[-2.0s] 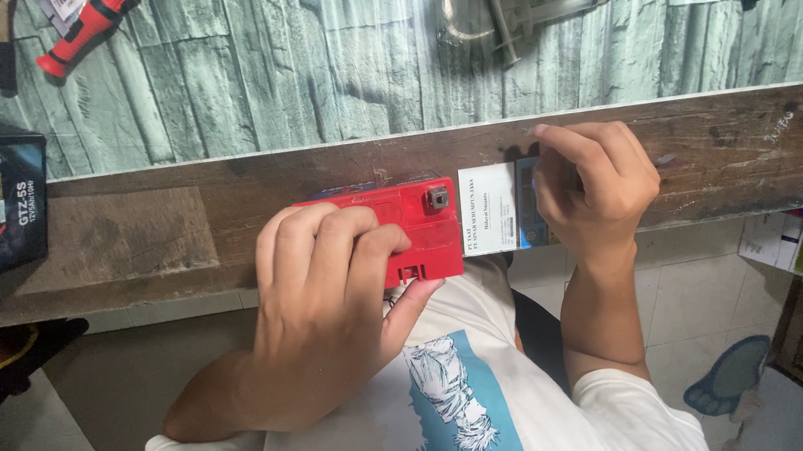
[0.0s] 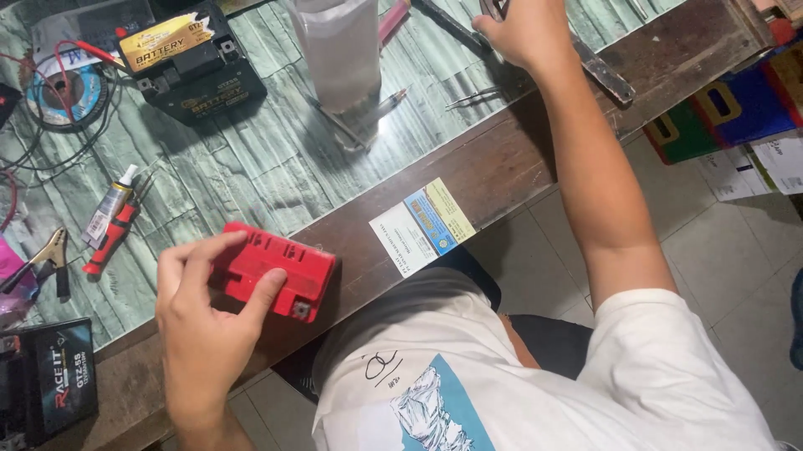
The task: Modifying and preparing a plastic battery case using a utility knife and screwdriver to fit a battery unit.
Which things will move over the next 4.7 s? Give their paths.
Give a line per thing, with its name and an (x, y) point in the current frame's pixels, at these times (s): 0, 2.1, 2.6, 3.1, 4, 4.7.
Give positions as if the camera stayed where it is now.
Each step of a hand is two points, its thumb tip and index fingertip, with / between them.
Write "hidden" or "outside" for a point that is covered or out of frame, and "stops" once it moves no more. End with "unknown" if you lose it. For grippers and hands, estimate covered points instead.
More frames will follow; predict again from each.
red battery: (274, 272) (256, 275) stops
red utility knife: hidden hidden hidden outside (354, 269) (377, 227)
left hand: (275, 273)/(242, 236) outside unknown

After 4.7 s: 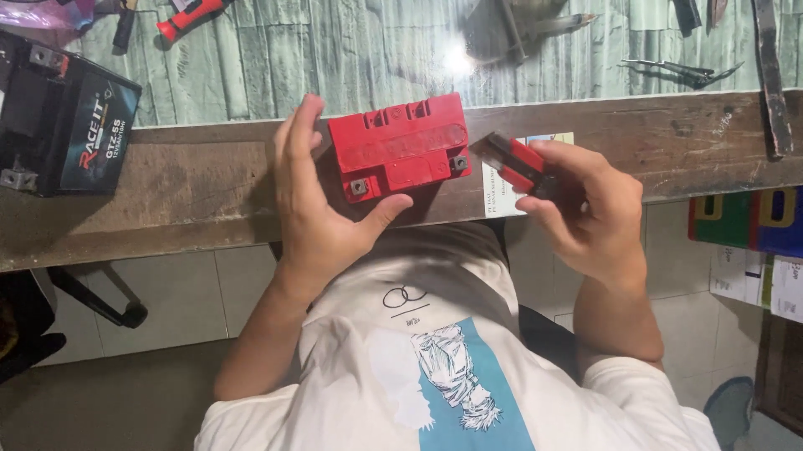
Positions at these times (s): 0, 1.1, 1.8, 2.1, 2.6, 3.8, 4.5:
red battery: (399, 148) (400, 136) (404, 139) (404, 138) (408, 134) (418, 130) (424, 123)
red utility knife: (533, 172) (482, 114) (473, 92) (488, 92) (555, 104) (552, 119) (524, 163)
left hand: (408, 199)/(310, 104) (406, 199)/(348, 104) (408, 199)/(346, 105) (408, 202)/(346, 106) (419, 201)/(346, 119) (442, 196)/(346, 137) (415, 172)/(397, 141)
right hand: (520, 195)/(544, 150) (503, 106)/(466, 105) (477, 111)/(442, 82) (500, 116)/(461, 77) (572, 128)/(551, 76) (568, 139)/(532, 105) (550, 177)/(503, 148)

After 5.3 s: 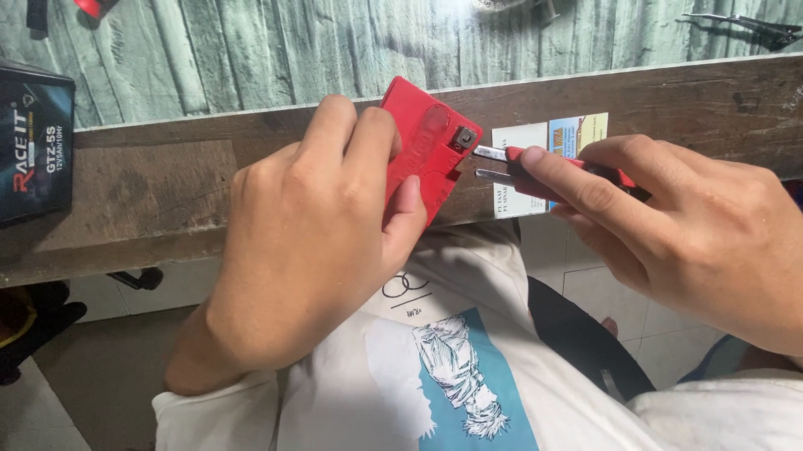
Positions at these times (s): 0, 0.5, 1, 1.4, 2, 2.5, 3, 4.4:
red battery: (420, 153) (431, 146) (430, 163) (422, 185) (394, 174) stops
red utility knife: (558, 175) (579, 163) (550, 142) (551, 115) (531, 117) (551, 192) (438, 356) (435, 338)
left hand: (400, 175)/(370, 168) (390, 174)/(396, 140) (401, 133)/(415, 105) (442, 113)/(416, 111) (407, 97)/(412, 98) (391, 303)/(404, 303) (435, 403)/(447, 333) (445, 364)/(454, 304)
right hand: (576, 194)/(535, 159) (599, 188)/(563, 144) (529, 159)/(553, 105) (538, 142)/(562, 85) (533, 140)/(548, 93) (541, 213)/(581, 198) (447, 374)/(447, 327) (445, 341)/(443, 341)

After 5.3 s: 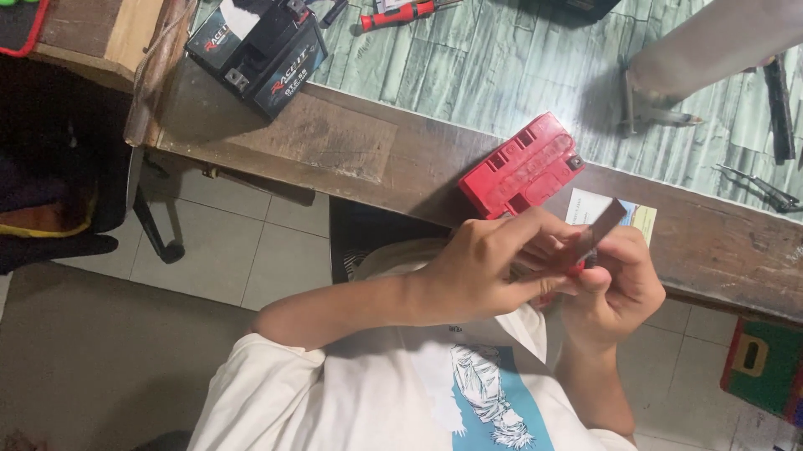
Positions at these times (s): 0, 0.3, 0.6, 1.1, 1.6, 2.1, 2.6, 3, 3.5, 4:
red utility knife: (580, 254) (614, 238) (669, 190) (661, 166) (661, 148) (546, 139) (540, 135) (563, 117) (606, 126) (592, 133)
black Race It battery: (257, 53) (257, 53) (257, 53) (355, 87) (427, 126) (431, 125) (430, 127) (403, 132) stops
black battery cover with torn label: (235, 25) (235, 25) (278, 47) (348, 83) (441, 115) (442, 118) (436, 119) (422, 75) (309, 105) (292, 121)
left hand: (571, 287)/(574, 233) (594, 281)/(600, 225) (331, 5)/outside (386, 135)/(359, 57) (446, 125)/(436, 109) (452, 138)/(457, 92) (456, 138)/(465, 90) (460, 92)/(464, 33) (339, 110)/(325, 78) (432, 99)/(440, 107)
right hand: (595, 275)/(592, 247) (643, 255)/(612, 228) (679, 199)/(687, 197) (656, 169)/(682, 172) (665, 163)/(669, 139) (539, 160)/(541, 116) (537, 152)/(532, 113) (558, 139)/(556, 108) (608, 139)/(609, 108) (597, 144)/(598, 119)

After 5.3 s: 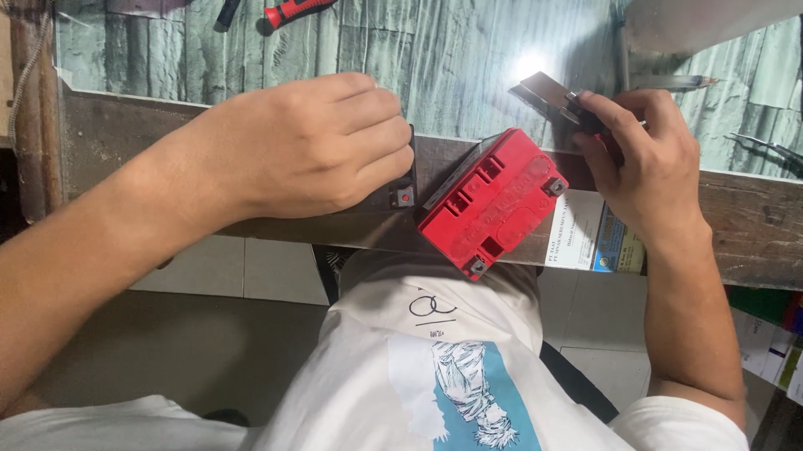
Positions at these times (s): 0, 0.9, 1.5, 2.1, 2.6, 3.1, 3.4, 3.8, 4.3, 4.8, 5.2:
red utility knife: (580, 113) (578, 109) (564, 106) (624, 152) stops
small blue cell cap: hidden (186, 35) (266, 103) (283, 59) (297, 70) stops
thick clear syringe: (671, 83) (671, 83) (671, 83) (671, 83) (673, 77) (497, 84) (412, 111) (448, 108) (667, 58) hidden hidden
thin clear syringe: (624, 56) (624, 56) (624, 56) (624, 56) (624, 56) (624, 56) (624, 56) hidden hidden hidden (665, 51)
left hand: (389, 128)/(363, 159) (159, 24)/(165, 29) (250, 102)/(254, 91) (279, 51)/(272, 62) (286, 66)/(272, 71) (333, 119)/(361, 122) (377, 125)/(382, 123) (376, 128)/(378, 124) (376, 124)/(375, 121) (378, 121)/(374, 121) (299, 109)/(335, 69)
right hand: (588, 128)/(589, 96) (588, 127)/(589, 93) (582, 120)/(592, 100) outside (697, 90)/(690, 67) (489, 108)/(561, 31) (412, 117)/(429, 64) (446, 112)/(500, 48) (639, 63)/(654, 62) (616, 80)/(631, 53) (704, 59)/(703, 60)

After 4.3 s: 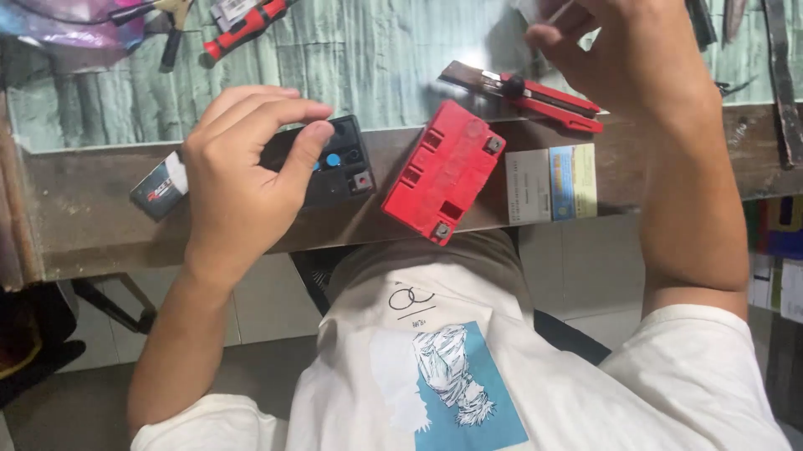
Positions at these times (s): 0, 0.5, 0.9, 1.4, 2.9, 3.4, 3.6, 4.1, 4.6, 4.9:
thick clear syringe: (561, 19) hidden hidden hidden (582, 84) stops
thin clear syringe: hidden hidden (551, 9) (437, 72) (349, 83) (345, 85) (343, 86) (342, 108) (340, 143) (345, 132)
left hand: (321, 119)/(321, 117) (323, 116)/(320, 118) (247, 110)/(273, 73) (197, 143)/(232, 96) (363, 144)/(350, 146) (260, 189)/(310, 65) (133, 182)/(237, 30) (140, 185)/(252, 53) (151, 184)/(256, 56) (250, 149)/(277, 119)
right hand: (543, 29)/(554, 26) (532, 51)/(538, 25) (584, 11)/(585, 12) (410, 37)/(436, 58) (326, 69)/(336, 78) unknown

